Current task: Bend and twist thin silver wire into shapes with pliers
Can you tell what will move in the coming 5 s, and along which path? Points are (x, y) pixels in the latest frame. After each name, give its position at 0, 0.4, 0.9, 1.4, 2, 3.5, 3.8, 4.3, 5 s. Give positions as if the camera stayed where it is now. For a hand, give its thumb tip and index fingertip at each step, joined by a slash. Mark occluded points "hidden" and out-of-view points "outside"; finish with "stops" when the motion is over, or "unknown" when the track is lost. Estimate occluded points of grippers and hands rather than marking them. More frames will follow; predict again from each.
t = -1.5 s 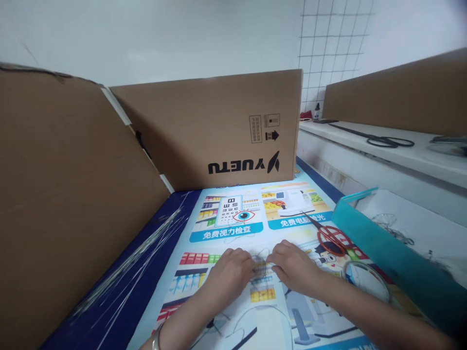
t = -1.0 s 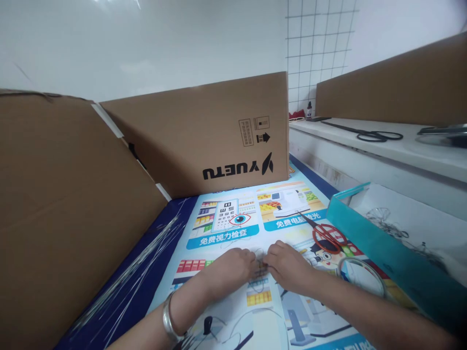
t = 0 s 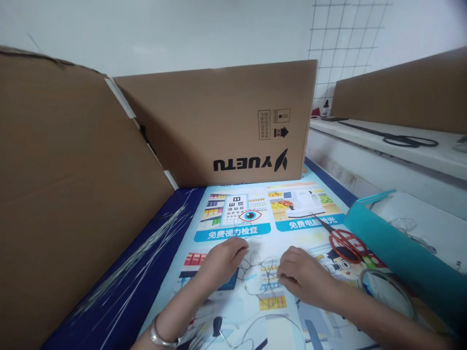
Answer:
left hand: (243, 249)/(248, 252) (230, 280)/(241, 285) (236, 282)/(242, 284) (257, 303)/(247, 282) (248, 294)/(247, 286) (240, 292)/(246, 288) stops
right hand: (281, 277)/(281, 282) (274, 275)/(260, 281) (269, 271)/(259, 270) (271, 283)/(259, 270) (270, 275)/(261, 270) (280, 281)/(273, 272) (281, 283)/(273, 273) (277, 294)/(273, 273) (269, 307)/(271, 273)

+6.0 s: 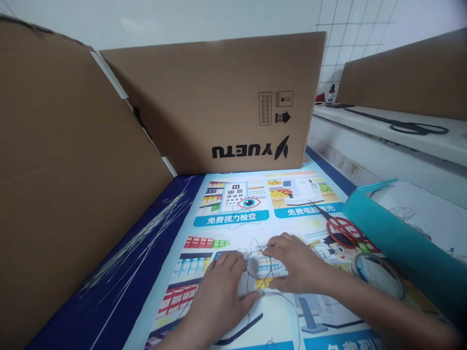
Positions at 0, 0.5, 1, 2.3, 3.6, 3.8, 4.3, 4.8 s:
left hand: (253, 293)/(251, 269) (246, 285)/(250, 271) (243, 282)/(247, 272) (251, 279)/(258, 248) (254, 284)/(263, 252) (238, 272)/(249, 248) (231, 267)/(249, 252) (247, 276)/(253, 254)
right hand: (273, 287)/(263, 255) (272, 286)/(263, 255) (272, 287)/(263, 254) (285, 254)/(267, 245) (287, 257)/(266, 243) (288, 263)/(264, 254) (291, 260)/(266, 249) (287, 260)/(265, 249)

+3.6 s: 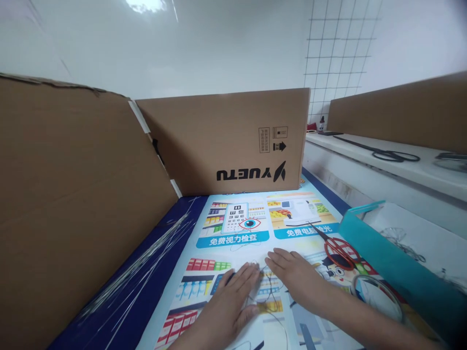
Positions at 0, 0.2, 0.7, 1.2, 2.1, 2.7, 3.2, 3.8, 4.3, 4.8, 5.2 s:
yellow-handled pliers: hidden hidden hidden hidden hidden (306, 290) (297, 277) (302, 278) (301, 280) (303, 280) (302, 275)
left hand: (254, 307)/(263, 273) (239, 294)/(249, 269) (232, 289)/(250, 273) (247, 299)/(253, 276) (244, 292)/(251, 277) (222, 285)/(227, 287) (210, 309)/(210, 321) (221, 316)/(218, 329) (217, 317)/(218, 326) (217, 321)/(219, 330) (216, 309)/(218, 319)
right hand: (286, 279)/(265, 265) (287, 285)/(263, 276) (290, 282)/(265, 271) (286, 282)/(265, 271) (289, 277)/(266, 267) (321, 293)/(301, 284) (309, 275)/(300, 276) (307, 281)/(302, 276) (309, 288)/(303, 279) (313, 287)/(306, 281) (310, 279)/(304, 274)

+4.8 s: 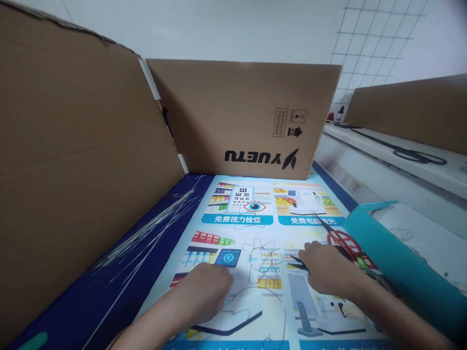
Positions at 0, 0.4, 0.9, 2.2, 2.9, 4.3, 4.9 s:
yellow-handled pliers: (306, 264) (305, 261) hidden hidden hidden (302, 253) (302, 253)
left hand: (221, 289)/(222, 296) (221, 279)/(222, 287) (223, 263)/(222, 271) (240, 272)/(244, 279) (241, 262)/(247, 268) (220, 263)/(221, 270) (229, 263)/(230, 268)
right hand: (314, 273)/(307, 266) (312, 265)/(305, 259) (290, 248)/(289, 253) (276, 265)/(275, 269) (265, 261)/(263, 264) stops

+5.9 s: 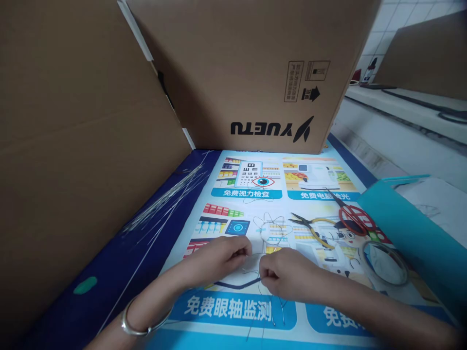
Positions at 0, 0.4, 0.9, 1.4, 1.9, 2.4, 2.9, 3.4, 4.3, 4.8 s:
long curved silver wire: (257, 255) (258, 260) (256, 260) (261, 255) (275, 253) (274, 234) stops
bunch of short straight wires: (188, 278) (188, 278) (188, 278) (188, 278) (232, 269) (231, 267) (229, 270) stops
left hand: (244, 256)/(248, 262) (246, 263)/(251, 265) (238, 279)/(236, 272) (236, 288)/(236, 291) (219, 271)/(218, 279) (218, 271)/(217, 279) (221, 270)/(219, 276) (212, 277)/(220, 279) (222, 277)/(223, 286) (222, 276)/(223, 283)
right hand: (273, 277)/(271, 283) (268, 266)/(268, 273) (269, 264)/(271, 272) (274, 274)/(280, 280) (282, 253)/(286, 261) (279, 250)/(269, 243) (260, 278)/(244, 274) (257, 279)/(246, 273) (255, 283)/(245, 275) (257, 284)/(245, 274)

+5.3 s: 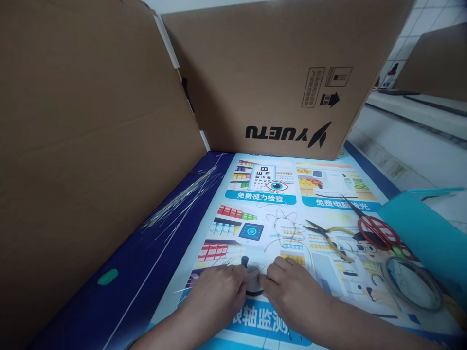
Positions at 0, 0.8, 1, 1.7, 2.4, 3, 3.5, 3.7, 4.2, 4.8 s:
bunch of short straight wires: (250, 278) (229, 265) (229, 260) (225, 276) (225, 276) (225, 276) (225, 276) (225, 276) hidden hidden
small bent silver wire piece: hidden (274, 296) (274, 296) (274, 296) (271, 294) (276, 295) (304, 281) (312, 264) (294, 239) (294, 236)
left hand: (239, 280)/(239, 288) (223, 265)/(220, 273) (221, 258)/(217, 261) (258, 323)/(265, 327) (249, 315)/(258, 324) (254, 301)/(260, 309) (291, 291)/(300, 291) (311, 265)/(314, 265) (291, 240)/(286, 245) (296, 239)/(290, 233)
right hand: (268, 290)/(264, 287) (286, 265)/(284, 271) (294, 277)/(296, 285) (307, 290)/(304, 293) (309, 287)/(312, 294) (304, 296)/(306, 302) (305, 287)/(307, 298) (315, 261)/(312, 275) (343, 240)/(333, 238) (349, 233)/(333, 223)

